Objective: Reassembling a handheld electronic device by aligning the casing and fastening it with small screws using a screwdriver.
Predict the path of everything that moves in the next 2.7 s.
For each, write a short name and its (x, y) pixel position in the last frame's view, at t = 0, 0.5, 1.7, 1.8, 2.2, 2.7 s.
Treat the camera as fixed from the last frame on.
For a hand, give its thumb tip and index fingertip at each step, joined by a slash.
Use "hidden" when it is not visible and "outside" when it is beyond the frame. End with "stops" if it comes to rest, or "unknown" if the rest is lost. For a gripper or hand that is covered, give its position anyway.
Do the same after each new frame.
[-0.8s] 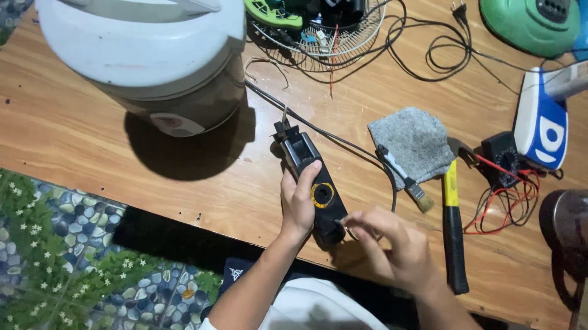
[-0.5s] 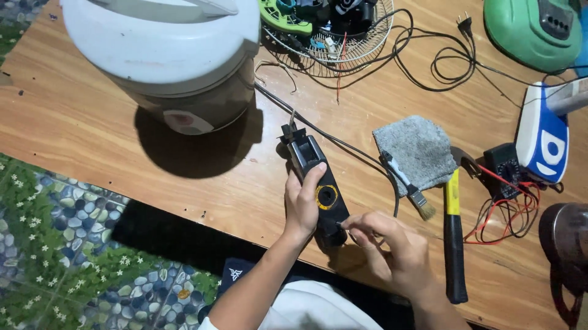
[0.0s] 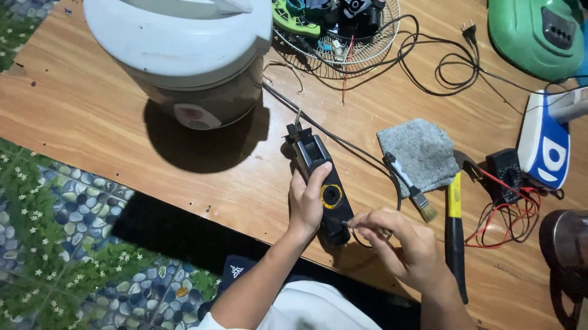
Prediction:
black device casing with yellow ring: (322, 185) (324, 185) (323, 186) (323, 186) (328, 205) (286, 232)
small screwdriver: (368, 230) (371, 232) (372, 232) (371, 232) (412, 236) (416, 236)
left hand: (326, 165)/(326, 162) (326, 165)/(326, 164) (325, 165)/(325, 164) (324, 165)/(325, 162) (329, 183)/(331, 181) (282, 212)/(280, 200)
right hand: (366, 234)/(363, 224) (365, 238)/(359, 226) (360, 235)/(358, 227) (356, 234)/(357, 223) (420, 233)/(411, 231) (417, 231)/(408, 233)

